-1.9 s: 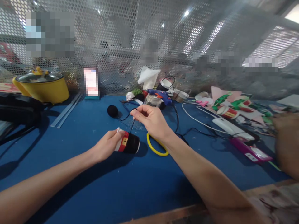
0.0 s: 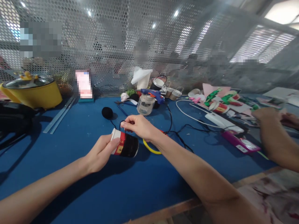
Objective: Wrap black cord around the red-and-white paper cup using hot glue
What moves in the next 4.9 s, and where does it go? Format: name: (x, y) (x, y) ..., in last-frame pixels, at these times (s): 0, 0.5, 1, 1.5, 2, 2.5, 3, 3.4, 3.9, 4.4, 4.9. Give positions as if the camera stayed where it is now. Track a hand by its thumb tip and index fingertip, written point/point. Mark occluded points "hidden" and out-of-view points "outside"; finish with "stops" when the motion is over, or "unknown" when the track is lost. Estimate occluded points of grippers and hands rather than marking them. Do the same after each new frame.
red-and-white paper cup wrapped in black cord: (125, 144) (125, 143) (125, 145) (114, 130) (116, 131) (118, 135) (121, 144) (120, 142) (116, 140) stops
blue hot glue gun: (153, 94) (153, 94) (153, 94) (153, 94) (153, 94) (153, 94) (153, 94) (153, 94) (152, 94) (155, 95) (140, 135)
black cord: (124, 129) (129, 125) (123, 127) (111, 120) (110, 121) (108, 122) (110, 125) stops
left hand: (121, 137)/(118, 149) (120, 136)/(117, 149) (121, 139)/(117, 151) (108, 122)/(111, 124) (109, 122)/(112, 125) (115, 124)/(119, 134) (125, 135)/(120, 146) (119, 130)/(119, 142) (115, 128)/(112, 141) (115, 128)/(112, 139) (115, 129)/(117, 139)
right hand: (121, 123)/(124, 127) (126, 116)/(128, 120) (120, 127)/(124, 131) (119, 131)/(119, 115) (118, 136)/(119, 120) (122, 133)/(120, 126) (119, 151)/(114, 131) (153, 94)/(151, 99) (150, 96)/(153, 100) (152, 109)/(150, 104) (138, 143)/(140, 145)

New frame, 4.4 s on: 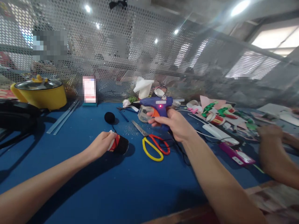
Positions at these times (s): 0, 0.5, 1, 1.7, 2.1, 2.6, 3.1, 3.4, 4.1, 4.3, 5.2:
blue hot glue gun: (158, 105) (143, 140) (142, 144) (142, 145) (142, 145) (142, 147) (142, 146) (141, 148) (140, 151) (140, 151) (143, 142)
right hand: (154, 117)/(152, 112) (140, 148)/(141, 151) (139, 152)/(143, 156) (140, 152)/(145, 157) (140, 153)/(142, 155) (140, 153)/(140, 153) (140, 154)/(141, 154) (140, 155)/(141, 156) (139, 157)/(138, 156) (139, 157)/(139, 158) (141, 150)/(144, 156)

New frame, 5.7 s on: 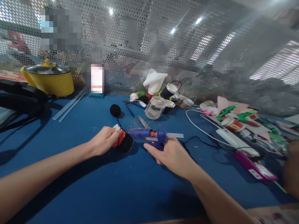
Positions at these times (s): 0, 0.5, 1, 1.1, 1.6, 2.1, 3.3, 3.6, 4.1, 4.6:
blue hot glue gun: (150, 136) (151, 137) (151, 135) (151, 136) (151, 136) (150, 137) (151, 134) (151, 134) (152, 134) (165, 108)
right hand: (147, 144)/(154, 155) (147, 145)/(156, 155) (147, 145)/(156, 155) (146, 146)/(155, 156) (147, 145)/(158, 158) (147, 146)/(157, 157) (148, 143)/(157, 155) (147, 143)/(157, 155) (150, 144)/(156, 154) (161, 112)/(161, 116)

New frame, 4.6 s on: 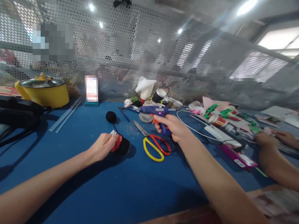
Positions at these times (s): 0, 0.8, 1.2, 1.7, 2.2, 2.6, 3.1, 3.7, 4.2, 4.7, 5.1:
red-and-white paper cup wrapped in black cord: (120, 144) (120, 144) (125, 146) (127, 150) (124, 149) (129, 152) (130, 153) (130, 152) (130, 153) (122, 140) (121, 141)
blue hot glue gun: (156, 112) (157, 104) stops
black cord: (115, 129) (115, 128) (124, 136) (128, 135) (135, 135) (135, 135) (133, 137) (129, 138) (127, 138) (121, 127) (120, 128)
left hand: (119, 134)/(111, 145) (119, 134)/(111, 145) (123, 140)/(116, 152) (127, 143)/(120, 155) (123, 136)/(123, 145) (127, 141)/(120, 153) (127, 144)/(117, 158) (125, 145)/(115, 158) (125, 146)/(115, 158) (117, 130)/(117, 138) (117, 129)/(117, 134)
right hand: (153, 116)/(154, 119) (162, 97)/(164, 105) (126, 126)/(123, 142) (129, 129)/(129, 130) (140, 124)/(139, 127) (137, 124)/(138, 128) (133, 128)/(133, 132) (129, 134)/(130, 138) (127, 137)/(129, 140) (134, 126)/(129, 134) (120, 151)/(124, 130)

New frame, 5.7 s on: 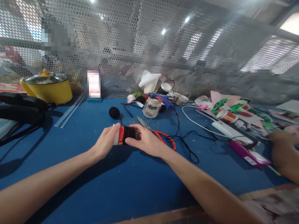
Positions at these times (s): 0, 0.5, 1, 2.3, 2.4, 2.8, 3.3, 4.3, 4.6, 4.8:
blue hot glue gun: (161, 98) (161, 98) (161, 98) (161, 98) (161, 98) (163, 93) (156, 116) (145, 139) stops
black cord: (122, 123) (122, 122) (126, 128) (121, 121) stops
left hand: (120, 124)/(122, 135) (121, 118)/(123, 131) (124, 125)/(124, 141) (122, 125)/(114, 138) (122, 125)/(113, 138) (122, 126)/(114, 139) (122, 125)/(115, 139) (122, 125)/(117, 137) stops
right hand: (127, 140)/(128, 128) (125, 146)/(128, 126) (134, 130)/(127, 129) (167, 90)/(169, 98) (165, 90)/(167, 99) (160, 98)/(162, 100) (153, 129)/(151, 129) (143, 147)/(147, 150) stops

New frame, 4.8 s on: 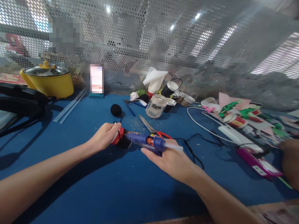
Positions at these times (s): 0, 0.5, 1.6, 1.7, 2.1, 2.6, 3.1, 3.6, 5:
blue hot glue gun: (148, 141) (147, 143) (149, 144) (151, 140) (152, 139) (152, 141) (152, 135) (151, 137) (151, 132)
left hand: (123, 124)/(117, 136) (122, 123)/(116, 136) (123, 125)/(115, 139) (123, 126)/(115, 139) (123, 126)/(114, 140) stops
right hand: (144, 149)/(147, 150) (144, 150)/(149, 153) (146, 150)/(148, 151) (147, 148)/(146, 147) (148, 147)/(145, 144) (148, 148)/(148, 150) (150, 143)/(154, 153) (148, 145)/(151, 151) (147, 141)/(154, 150)

